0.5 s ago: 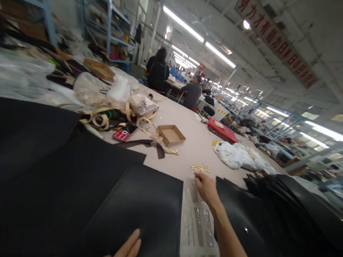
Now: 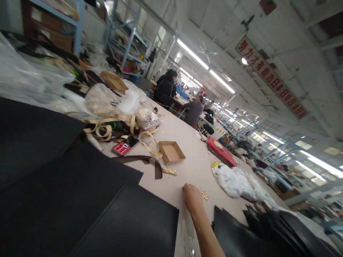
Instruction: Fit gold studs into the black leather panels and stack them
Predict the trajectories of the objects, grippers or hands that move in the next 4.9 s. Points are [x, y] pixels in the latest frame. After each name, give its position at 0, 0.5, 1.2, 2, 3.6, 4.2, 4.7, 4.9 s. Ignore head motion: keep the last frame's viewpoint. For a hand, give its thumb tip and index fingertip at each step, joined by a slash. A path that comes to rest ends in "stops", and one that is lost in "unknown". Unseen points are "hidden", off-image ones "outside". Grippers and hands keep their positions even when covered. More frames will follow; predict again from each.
small gold stud: hidden hidden outside outside [214, 235] [246, 241] [244, 240] [242, 240]
right hand: [188, 191]/[184, 191] [185, 189]/[186, 189] outside outside outside outside outside outside

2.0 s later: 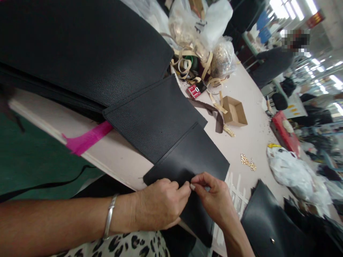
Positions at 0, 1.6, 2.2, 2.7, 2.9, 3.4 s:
black leather panel: [189, 175] [269, 217] [279, 238] [270, 230] [268, 230] [274, 235]
small gold stud: [191, 186] [258, 194] [285, 215] [278, 212] [276, 210] [281, 215]
left hand: [183, 218]/[189, 192] [210, 214]/[212, 197] [261, 216]/[253, 207] [264, 221]/[258, 215] [264, 216]/[259, 213] [278, 240]/[270, 231]
right hand: [195, 185]/[192, 185] [333, 256]/[312, 243] outside [293, 247]/[290, 249] [291, 241]/[290, 243] [296, 253]/[288, 255]

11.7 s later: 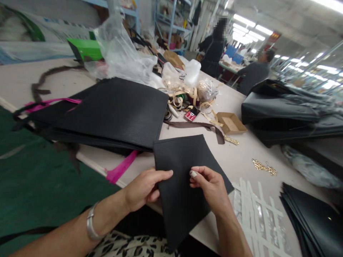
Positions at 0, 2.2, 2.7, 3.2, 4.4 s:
black leather panel: [188, 182] hidden hidden [200, 173] [198, 168]
right hand: [191, 172]/[191, 171] [265, 176]/[258, 166] [261, 168]/[255, 167] [260, 168]/[260, 169] [207, 185]/[204, 188]

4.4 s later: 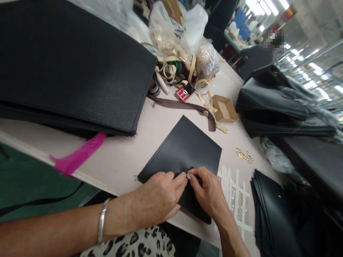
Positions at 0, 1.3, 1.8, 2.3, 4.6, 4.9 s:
black leather panel: [185, 161] [181, 157] [230, 194] [304, 232] stops
small gold stud: [187, 174] [181, 167] [231, 196] [307, 244] stops
left hand: [181, 205]/[187, 180] [176, 187]/[191, 180] [210, 206]/[217, 199] [198, 173]/[209, 170] [165, 183]/[173, 176] [122, 168]/[131, 166]
right hand: [191, 175]/[188, 177] [236, 191]/[241, 175] [299, 232]/[282, 222] unknown

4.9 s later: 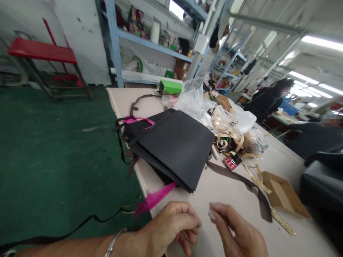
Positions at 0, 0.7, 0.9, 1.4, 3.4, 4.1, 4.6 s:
black leather panel: [176, 146] [172, 167] [180, 187] [211, 242] outside outside outside
left hand: [198, 224]/[199, 225] [168, 183]/[163, 196] [173, 201]/[160, 225] [181, 225]/[171, 227] outside unknown

